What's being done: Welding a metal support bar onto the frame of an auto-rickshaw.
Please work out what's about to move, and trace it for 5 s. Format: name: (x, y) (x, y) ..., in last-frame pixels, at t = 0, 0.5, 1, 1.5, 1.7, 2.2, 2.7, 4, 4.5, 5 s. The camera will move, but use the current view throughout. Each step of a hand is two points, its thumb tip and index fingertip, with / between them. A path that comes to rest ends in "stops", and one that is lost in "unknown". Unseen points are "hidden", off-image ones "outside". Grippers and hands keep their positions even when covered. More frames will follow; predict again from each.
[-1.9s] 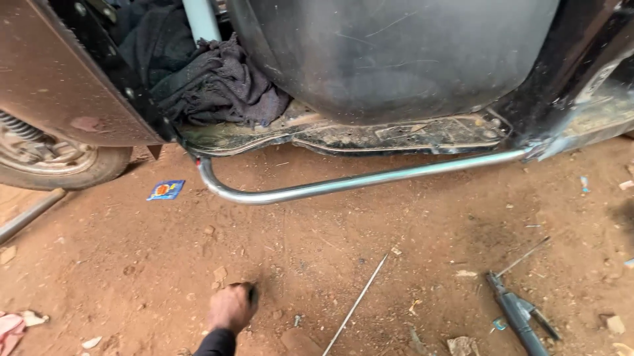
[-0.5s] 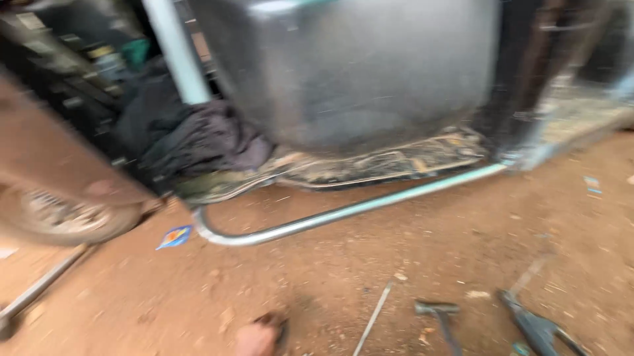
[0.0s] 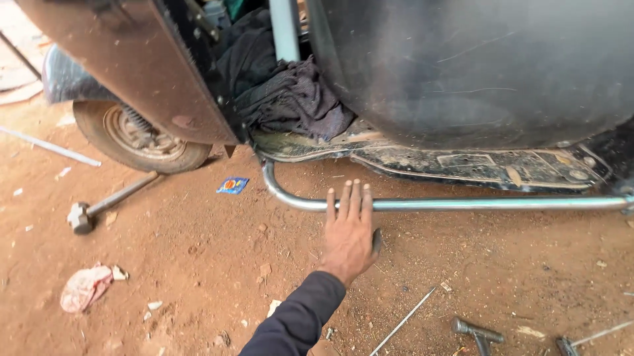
small steel-handled claw hammer: hidden (434, 261) (417, 236) (414, 233) (391, 226) (395, 248) (417, 243) (447, 240) (417, 234) (385, 235)
left hand: (377, 229)/(365, 185) (363, 246)/(354, 189) (369, 260)/(352, 189) (363, 260)/(350, 188) (361, 257)/(346, 187) (357, 266)/(345, 189) (364, 266)/(345, 190) (379, 279)/(344, 201) (384, 279)/(347, 199) (386, 280)/(348, 198)

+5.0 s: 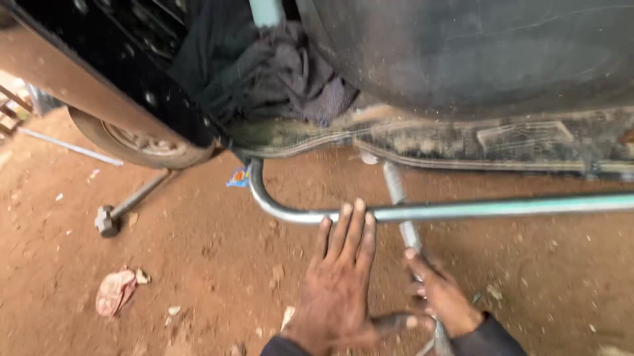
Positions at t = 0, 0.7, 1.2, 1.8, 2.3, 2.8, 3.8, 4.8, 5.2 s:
small steel-handled claw hammer: (411, 239) (427, 241) (401, 242) (435, 315) (433, 279) (405, 261) (613, 201) (463, 138) (495, 163)
left hand: (409, 322)/(356, 215) (405, 315)/(356, 210) (405, 315)/(358, 211) (419, 308)/(364, 204) (392, 294)/(357, 194) (406, 300)/(354, 192) (431, 318)/(353, 186) (443, 297)/(359, 175) (438, 296)/(364, 176)
right hand: (418, 248)/(411, 258) (425, 237)/(414, 247) (408, 263)/(404, 275) (428, 283)/(416, 296) (429, 241)/(416, 252) (414, 241)/(405, 243) (562, 236)/(572, 204) (460, 126)/(490, 118) (487, 166)/(516, 155)

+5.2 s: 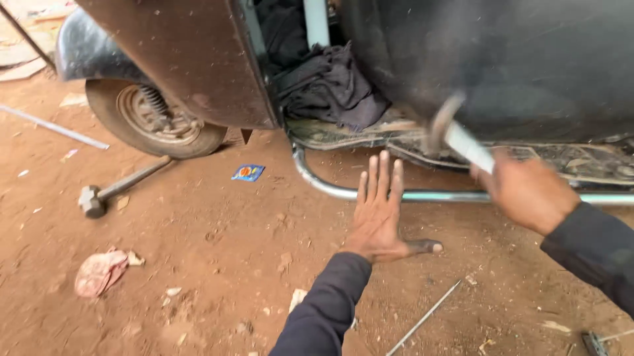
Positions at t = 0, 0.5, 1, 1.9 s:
small steel-handled claw hammer: (482, 160) (514, 179) (505, 285) (489, 334)
left hand: (437, 254)/(390, 160) (427, 244)/(387, 158) (406, 244)/(388, 193) (405, 257)/(399, 192)
right hand: (478, 160)/(496, 156) (502, 189)/(508, 191) (504, 295)/(497, 307) (496, 349)/(495, 343)

